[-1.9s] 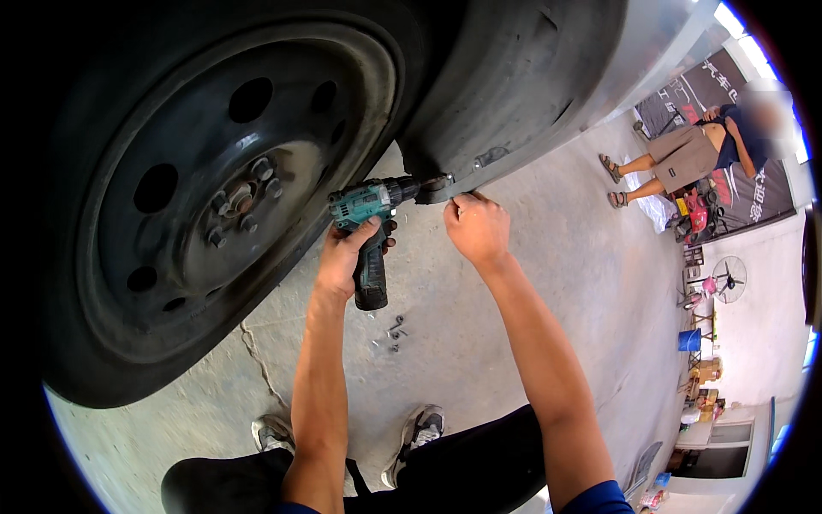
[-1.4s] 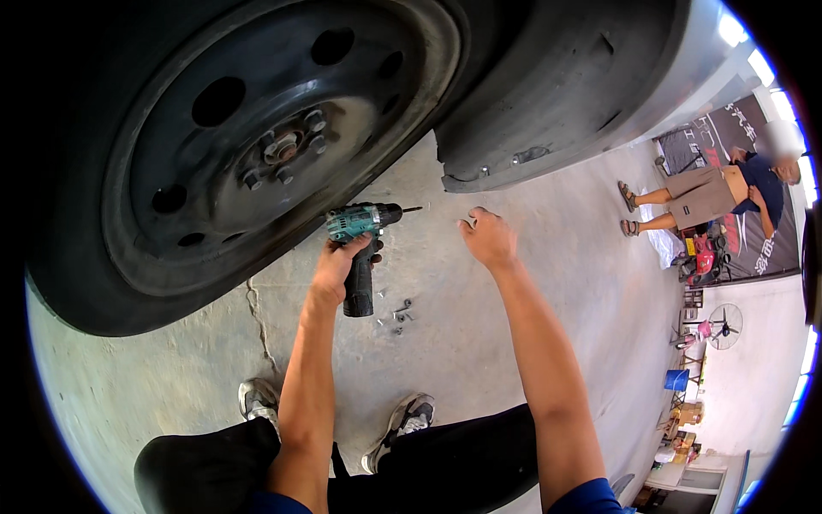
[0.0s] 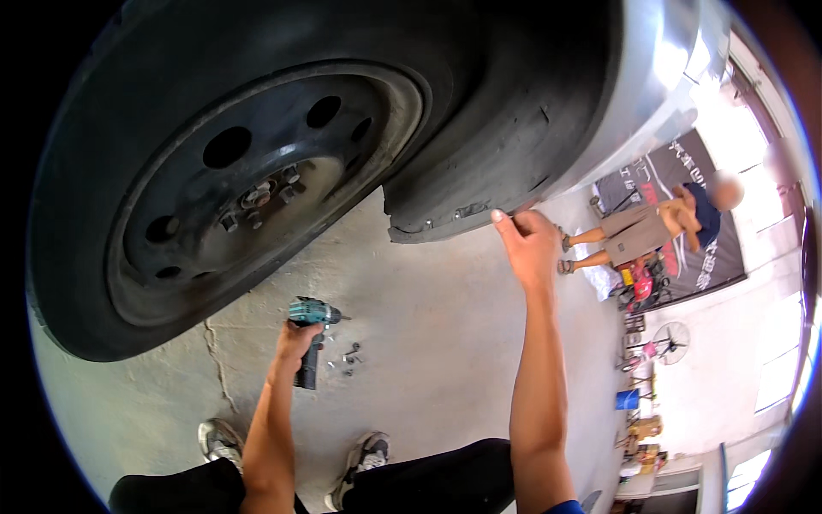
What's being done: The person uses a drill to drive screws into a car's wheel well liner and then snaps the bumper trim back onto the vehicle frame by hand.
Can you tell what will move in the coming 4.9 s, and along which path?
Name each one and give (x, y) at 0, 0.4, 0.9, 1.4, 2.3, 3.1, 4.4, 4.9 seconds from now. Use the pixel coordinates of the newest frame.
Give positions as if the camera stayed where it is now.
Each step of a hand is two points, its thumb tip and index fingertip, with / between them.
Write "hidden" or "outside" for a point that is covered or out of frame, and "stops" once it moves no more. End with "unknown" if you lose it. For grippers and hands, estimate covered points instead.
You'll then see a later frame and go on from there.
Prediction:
left hand: (324, 325)/(321, 319) (320, 325)/(318, 320) (309, 321)/(302, 316) (307, 320)/(301, 316) (304, 318)/(303, 316) (316, 319)/(313, 314) (323, 324)/(322, 321) (323, 320)/(320, 319)
right hand: (498, 221)/(517, 220) (532, 173)/(602, 175) (514, 175)/(594, 168) (515, 173)/(593, 165) (511, 173)/(592, 165) (518, 171)/(601, 168) (564, 126)/(652, 114) (577, 123)/(649, 102)

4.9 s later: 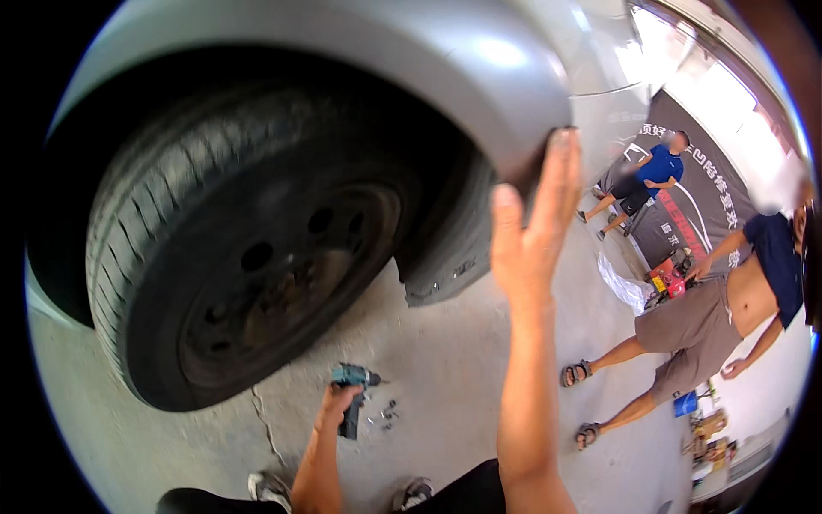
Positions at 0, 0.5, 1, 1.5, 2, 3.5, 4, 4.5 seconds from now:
left hand: (361, 388)/(358, 387) (360, 392)/(359, 388) (361, 390)/(360, 386) (364, 391)/(363, 389) (366, 395)/(360, 393) (424, 302)/(411, 296) (429, 295)/(415, 281) (443, 317)/(435, 294)
right hand: (498, 186)/(557, 139) (542, 210)/(580, 173) (530, 218)/(570, 182) (515, 228)/(565, 191) (512, 230)/(560, 189) (490, 290)/(488, 291) (446, 283)/(445, 284) (487, 310)/(476, 303)

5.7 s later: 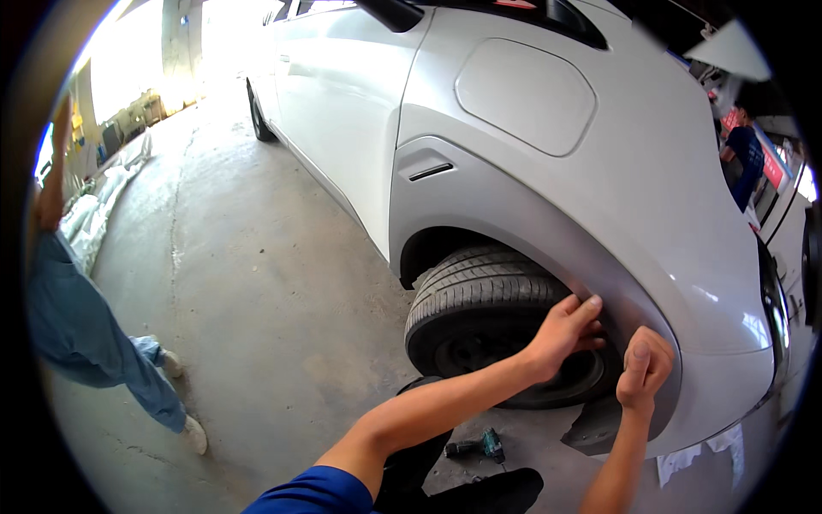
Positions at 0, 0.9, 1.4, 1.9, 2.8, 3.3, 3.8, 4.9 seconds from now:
left hand: (595, 299)/(602, 304) (436, 71)/(416, 51) (399, 90)/(395, 84) (413, 248)/(383, 211) (409, 283)/(380, 270) (406, 284)/(379, 269) (377, 342)/(375, 331) (517, 296)/(532, 269)
right hand: (632, 341)/(636, 362) (516, 327)/(532, 354) (515, 438)/(509, 454) (489, 463)/(489, 464) (468, 471)/(468, 471) (462, 469)/(466, 475) (461, 473)/(460, 471) (473, 476)/(483, 477)

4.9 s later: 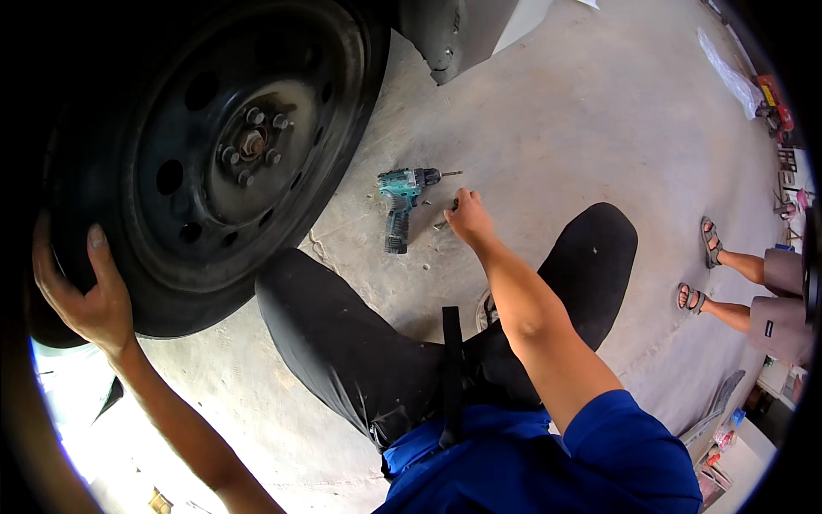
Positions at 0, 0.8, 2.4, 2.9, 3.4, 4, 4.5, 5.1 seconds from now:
handful of small screws and clips: (448, 216) (448, 216) (440, 237) (454, 248) (433, 261) (422, 223) hidden hidden
left hand: (88, 222)/(49, 215) (91, 238)/(77, 241) unknown
right hand: (454, 212)/(460, 198) (464, 212)/(470, 198) (445, 228)/(451, 221) (444, 235)/(445, 241) (427, 263)/(431, 248) (415, 202)/(414, 213) (396, 183)/(401, 198) (386, 194)/(381, 200)

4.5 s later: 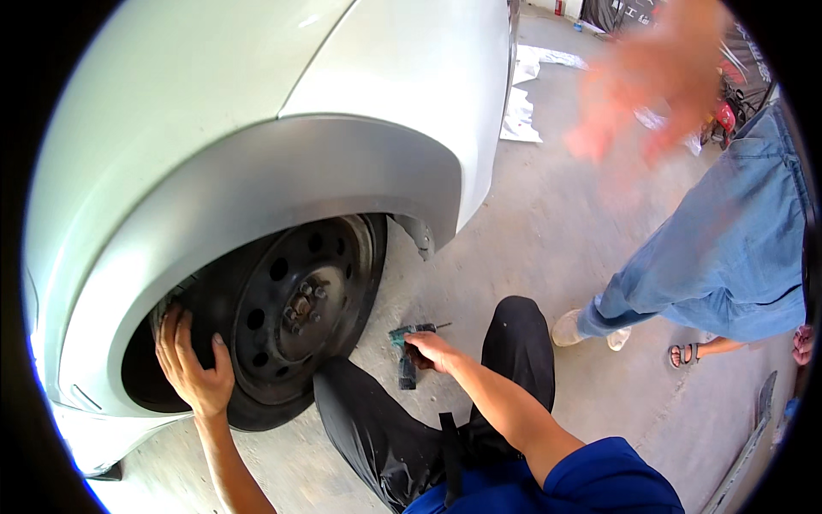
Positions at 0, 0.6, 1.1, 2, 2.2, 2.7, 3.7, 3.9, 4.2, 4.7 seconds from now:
left hand: (208, 337)/(184, 309) (214, 342)/(190, 316) (217, 337)/(192, 310) (215, 338)/(193, 311) (212, 340)/(190, 313) (216, 336)/(193, 308) (234, 330)/(211, 304) (231, 331)/(205, 305) (232, 321)/(205, 296) (229, 319)/(199, 295)
right hand: (404, 336)/(408, 346) (396, 344)/(393, 349) (404, 338)/(404, 337) (402, 345)/(403, 344) (397, 352)/(398, 353) (410, 338)/(408, 340) (413, 341)/(414, 343) (420, 330)/(423, 332) (413, 329)/(416, 331) (405, 335)/(408, 337)

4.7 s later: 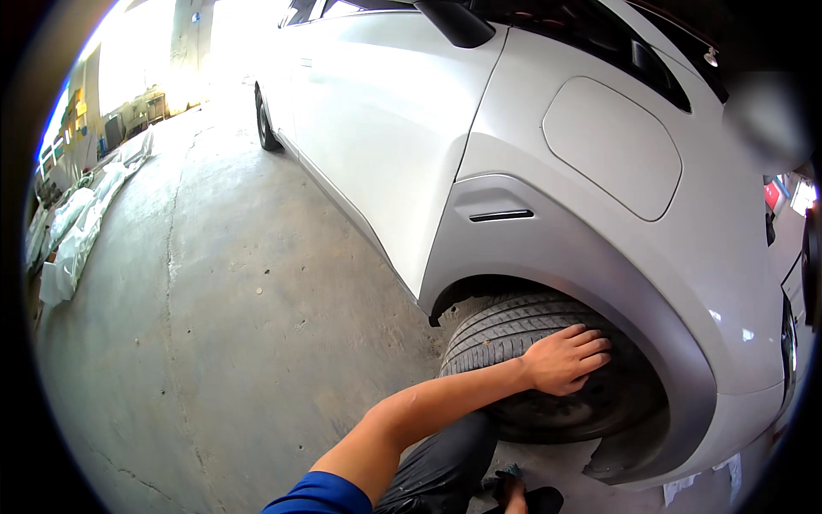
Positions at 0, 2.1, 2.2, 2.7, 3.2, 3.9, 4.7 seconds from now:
teal and black cordless drill: (505, 478) (505, 478) (505, 478) (510, 479) (505, 477) (514, 497) hidden
handful of small screws and clips: hidden (521, 442) (517, 436) (496, 467) (488, 463) (497, 479) hidden
left hand: (586, 375)/(608, 355) (517, 422)/(523, 431) (530, 420)/(528, 430) (516, 460)/(499, 469) (505, 456)/(491, 464) (517, 466)/(504, 477) outside
right hand: (499, 473)/(500, 476) (544, 447)/(548, 441) (551, 451)/(554, 447) (502, 479)/(505, 492) (485, 480)/(506, 488) (493, 505)/(497, 511) unknown

